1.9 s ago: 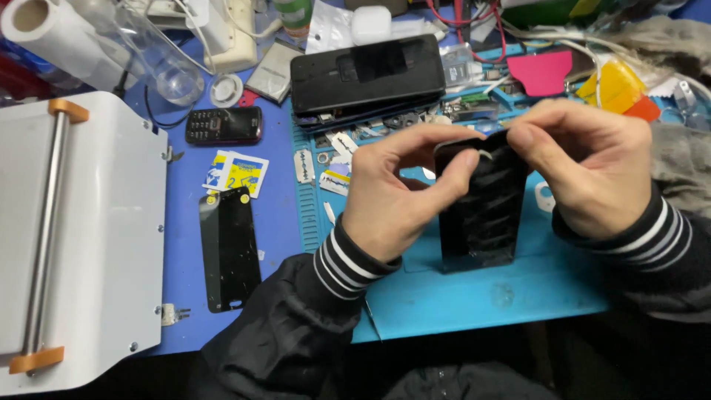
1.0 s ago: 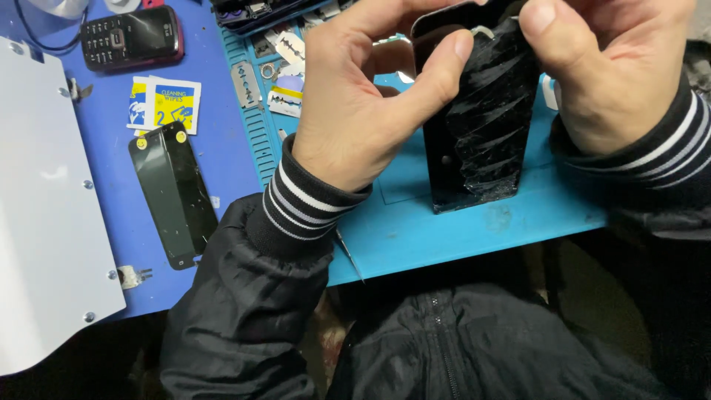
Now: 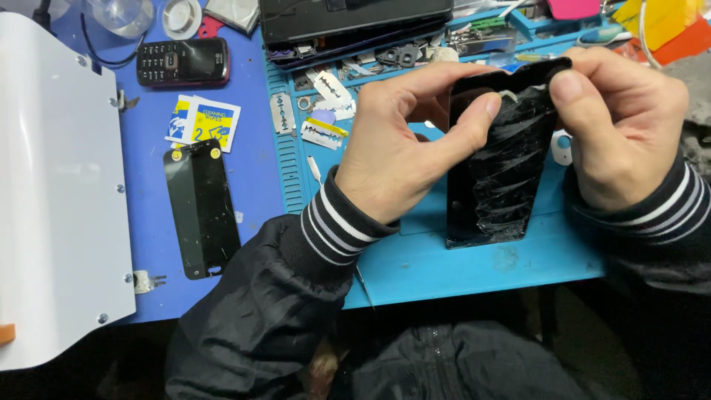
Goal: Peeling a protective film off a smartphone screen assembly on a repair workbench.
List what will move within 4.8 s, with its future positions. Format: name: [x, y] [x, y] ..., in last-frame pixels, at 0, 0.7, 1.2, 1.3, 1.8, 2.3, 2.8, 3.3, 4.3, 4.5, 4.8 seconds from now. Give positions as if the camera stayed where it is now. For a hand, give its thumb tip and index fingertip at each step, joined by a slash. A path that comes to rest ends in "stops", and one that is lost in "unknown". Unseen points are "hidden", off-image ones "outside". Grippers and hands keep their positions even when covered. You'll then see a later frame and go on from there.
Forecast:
left hand: [494, 105]/[507, 78] [497, 110]/[510, 86] [495, 115]/[509, 85] [493, 114]/[507, 83] [489, 114]/[504, 82] [487, 112]/[501, 82] [490, 113]/[502, 83] [487, 112]/[499, 83] [484, 112]/[499, 81] [486, 114]/[502, 81] [461, 83]/[501, 75]
right hand: [563, 76]/[539, 70] [577, 81]/[539, 91] [549, 87]/[533, 94] [531, 88]/[525, 101] [531, 90]/[522, 98] [544, 83]/[526, 98] [545, 83]/[524, 95] [573, 84]/[525, 86] [515, 102]/[525, 104] [528, 97]/[523, 98] [503, 101]/[511, 85]

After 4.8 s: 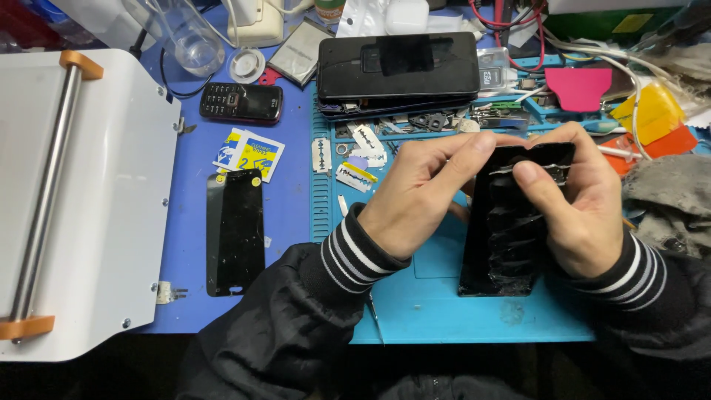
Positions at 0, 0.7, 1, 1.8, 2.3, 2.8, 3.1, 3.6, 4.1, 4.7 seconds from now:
left hand: [496, 148]/[529, 146] [511, 171]/[529, 147] [503, 163]/[519, 147] [500, 170]/[527, 144] [501, 159]/[518, 148] [514, 180]/[530, 144] [503, 165]/[523, 144] [505, 157]/[511, 158] [512, 170]/[513, 157] [511, 180]/[510, 164]
right hand: [525, 167]/[533, 154] [529, 165]/[537, 151] [530, 167]/[535, 154] [533, 166]/[532, 151] [518, 175]/[533, 152] [519, 168]/[535, 151] [530, 174]/[531, 151] [522, 173]/[539, 178] [528, 166]/[534, 171] [527, 161]/[524, 176]

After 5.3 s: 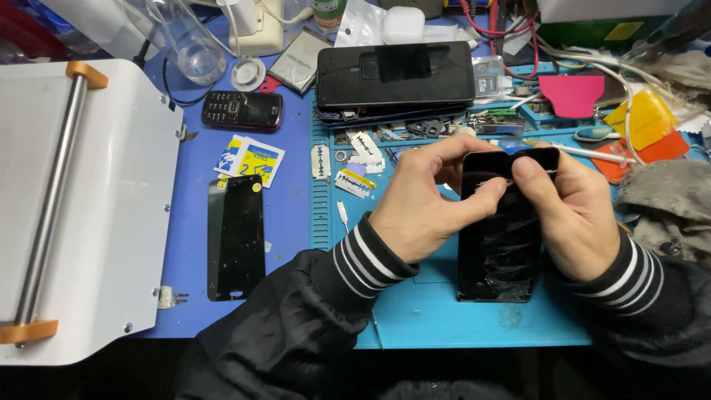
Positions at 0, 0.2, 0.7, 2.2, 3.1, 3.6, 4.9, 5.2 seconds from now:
left hand: [501, 185]/[506, 165] [503, 166]/[504, 163] [500, 182]/[503, 164] stops
right hand: [528, 164]/[514, 176] [529, 168]/[526, 180] [549, 160]/[515, 163] [546, 184]/[506, 161] [546, 176]/[508, 154] [542, 177]/[504, 156] [549, 190]/[539, 200] [549, 177]/[514, 171]

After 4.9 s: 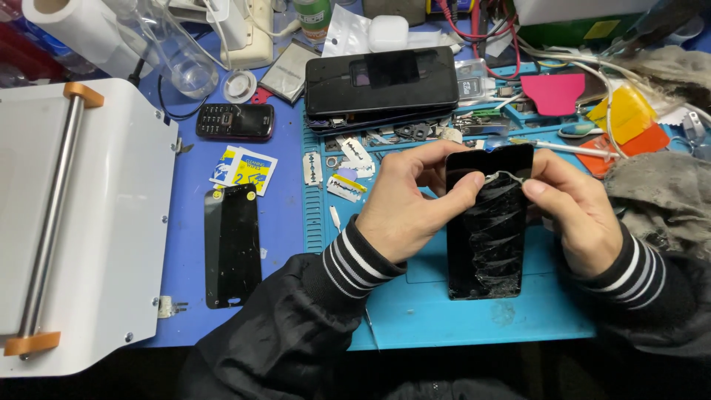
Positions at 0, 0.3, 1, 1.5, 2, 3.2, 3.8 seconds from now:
left hand: [481, 178]/[484, 165] [482, 179]/[486, 165] [482, 181]/[484, 181] [483, 181]/[472, 205] [484, 180]/[471, 205] [488, 182]/[460, 191] [489, 183]/[464, 194]
right hand: [532, 185]/[524, 195] [531, 172]/[499, 168] [526, 185]/[491, 186] [524, 183]/[492, 186] [527, 179]/[514, 207] [515, 169]/[507, 167] [509, 176]/[505, 175]

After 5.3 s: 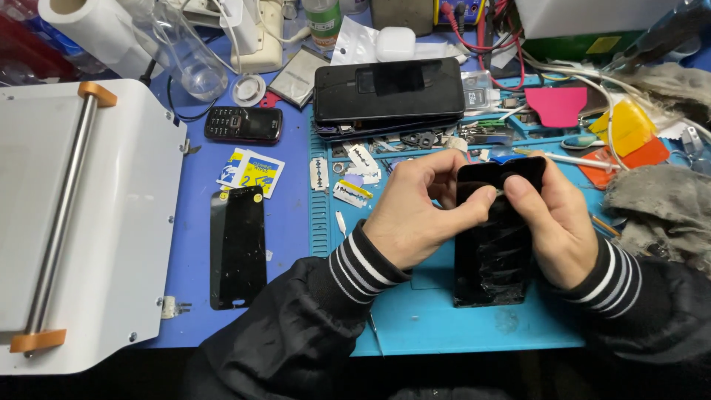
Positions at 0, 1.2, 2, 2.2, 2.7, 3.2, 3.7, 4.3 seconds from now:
left hand: [492, 194]/[467, 202] [491, 196]/[466, 204] [484, 170]/[464, 204] [486, 187]/[472, 201] [491, 196]/[484, 203] [488, 198]/[487, 212] [488, 190]/[464, 219] [492, 225]/[497, 217]
right hand: [516, 182]/[506, 181] [512, 186]/[501, 179] [508, 195]/[512, 186] [511, 194]/[514, 189] [505, 191]/[520, 189] [506, 192]/[519, 192] [492, 203]/[515, 179] [489, 194]/[512, 175]

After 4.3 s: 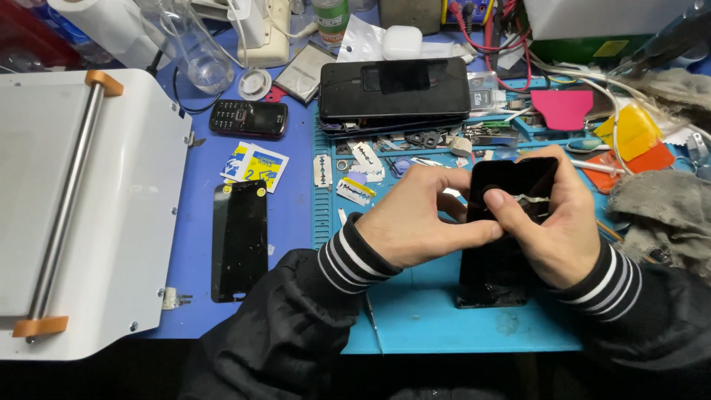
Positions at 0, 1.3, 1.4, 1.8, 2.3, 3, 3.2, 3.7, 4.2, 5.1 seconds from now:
left hand: [495, 224]/[500, 217] [481, 170]/[440, 205] [478, 168]/[441, 206] [478, 170]/[437, 205] [479, 168]/[443, 207] [478, 171]/[469, 209] [474, 170]/[466, 208] [479, 172]/[441, 206] [480, 170]/[443, 205] [491, 186]/[496, 201]
right hand: [493, 195]/[516, 176] [485, 192]/[517, 166] [488, 195]/[518, 166] [483, 191]/[514, 166] [497, 199]/[512, 165] [487, 191]/[506, 160] [493, 198]/[511, 164] [493, 196]/[514, 166] [507, 189]/[513, 167] [517, 201]/[514, 169]

